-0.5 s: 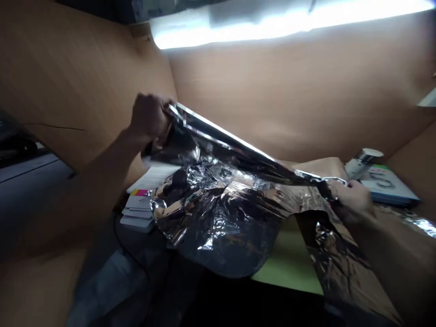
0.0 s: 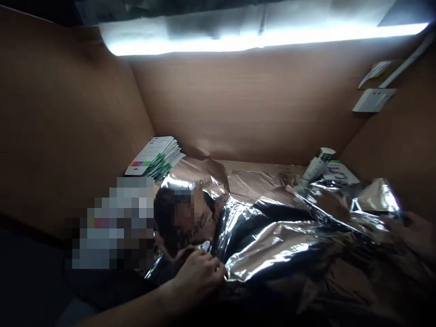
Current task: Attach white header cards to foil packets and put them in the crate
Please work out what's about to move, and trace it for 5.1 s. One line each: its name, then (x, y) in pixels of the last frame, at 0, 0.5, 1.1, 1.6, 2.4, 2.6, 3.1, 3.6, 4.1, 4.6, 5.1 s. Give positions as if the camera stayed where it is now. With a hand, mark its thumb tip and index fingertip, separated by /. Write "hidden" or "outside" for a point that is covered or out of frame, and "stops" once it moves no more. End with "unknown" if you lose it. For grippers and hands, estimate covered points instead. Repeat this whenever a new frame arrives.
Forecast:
silver foil balloon: (279, 241) (222, 244) (218, 236) (254, 241) (260, 276) (246, 267) (242, 265) (225, 236) (220, 242) (207, 261) (241, 228)

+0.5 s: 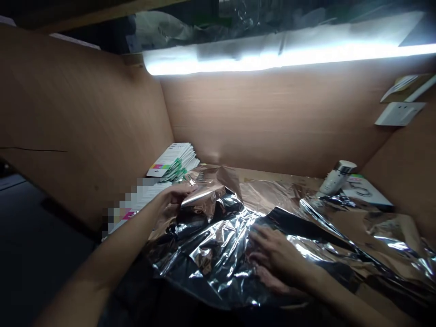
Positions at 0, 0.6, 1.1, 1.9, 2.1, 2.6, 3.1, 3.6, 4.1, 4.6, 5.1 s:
silver foil balloon: (235, 250) (234, 239) (271, 247) (273, 288) (259, 276) (254, 274) (237, 242) (232, 248) (220, 265) (255, 234) (261, 224)
right hand: (257, 256)/(249, 234) (226, 180)/(235, 176) (325, 188)/(320, 177) (317, 251)/(320, 231) (302, 235)/(305, 219) (290, 232)/(291, 234) (257, 192)/(262, 188) (273, 223)/(271, 212) (242, 326)/(240, 262) (301, 270)/(290, 278) (301, 250)/(300, 255)

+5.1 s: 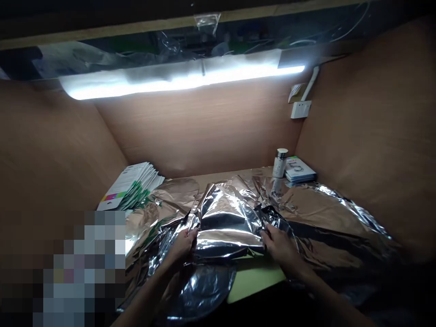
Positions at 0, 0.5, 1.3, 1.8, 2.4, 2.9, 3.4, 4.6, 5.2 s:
silver foil balloon: (228, 223) (228, 221) (224, 223) (227, 233) (233, 238) (234, 251) (225, 226) (230, 222) (229, 243)
left hand: (199, 226)/(196, 238) (222, 247)/(220, 227) (215, 205)/(214, 195) (196, 270)/(213, 253) (200, 265)/(216, 254) (200, 271)/(213, 260) (200, 234)/(197, 239) (225, 232)/(219, 213) (222, 246)/(225, 240)
right hand: (263, 233)/(263, 237) (237, 242)/(236, 221) (246, 252)/(234, 240) (260, 261)/(249, 255) (256, 286)/(244, 279) (284, 290)/(265, 288) unknown

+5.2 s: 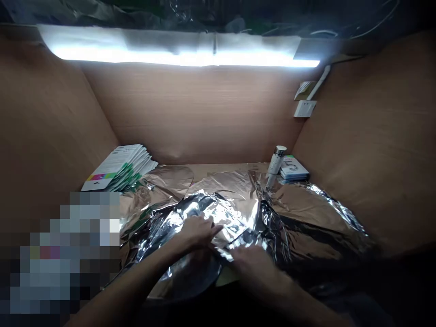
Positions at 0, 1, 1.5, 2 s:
silver foil balloon: (221, 232) (204, 274) (198, 254) (197, 254)
left hand: (214, 234)/(217, 228) (175, 302)/(195, 281) (170, 276)/(181, 257) (164, 292)/(179, 279)
right hand: (242, 265)/(236, 265) (226, 295)/(206, 282) (223, 248)/(215, 239) (230, 276)/(220, 268)

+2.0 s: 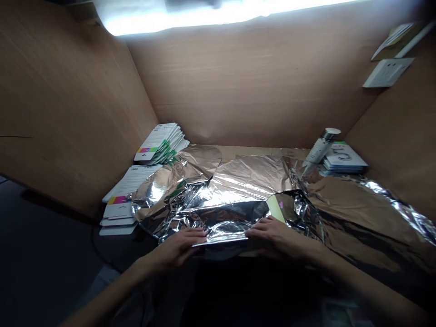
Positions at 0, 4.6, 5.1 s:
silver foil balloon: (225, 225) (277, 226) (268, 225)
right hand: (255, 251)/(245, 242) (283, 212)/(268, 215) unknown

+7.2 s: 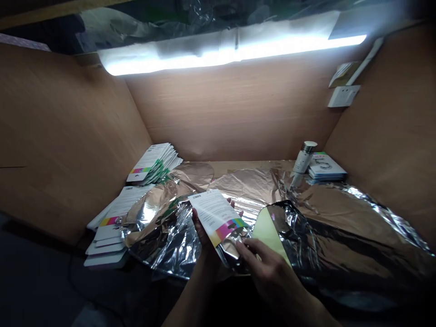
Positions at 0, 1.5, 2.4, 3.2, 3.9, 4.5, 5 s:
white card sleeve with rainbow stripe: (218, 216) (238, 235) (234, 230) (231, 225) (218, 209) (247, 217) (249, 217)
yellow sticker sheet: (268, 233) (268, 233) (268, 233) (263, 245) (261, 239) (265, 245) (264, 251)
left hand: (199, 213)/(228, 203) (232, 255)/(227, 265) (228, 242)/(226, 248) (230, 240)/(230, 229) (220, 221)/(219, 213) (247, 233)/(250, 221) (249, 234)/(252, 221)
right hand: (247, 267)/(231, 246) (250, 257)/(255, 267) (244, 249)/(249, 241) (267, 228)/(259, 227) (280, 236)/(271, 231) (281, 251)/(273, 248) (275, 235)/(275, 241)

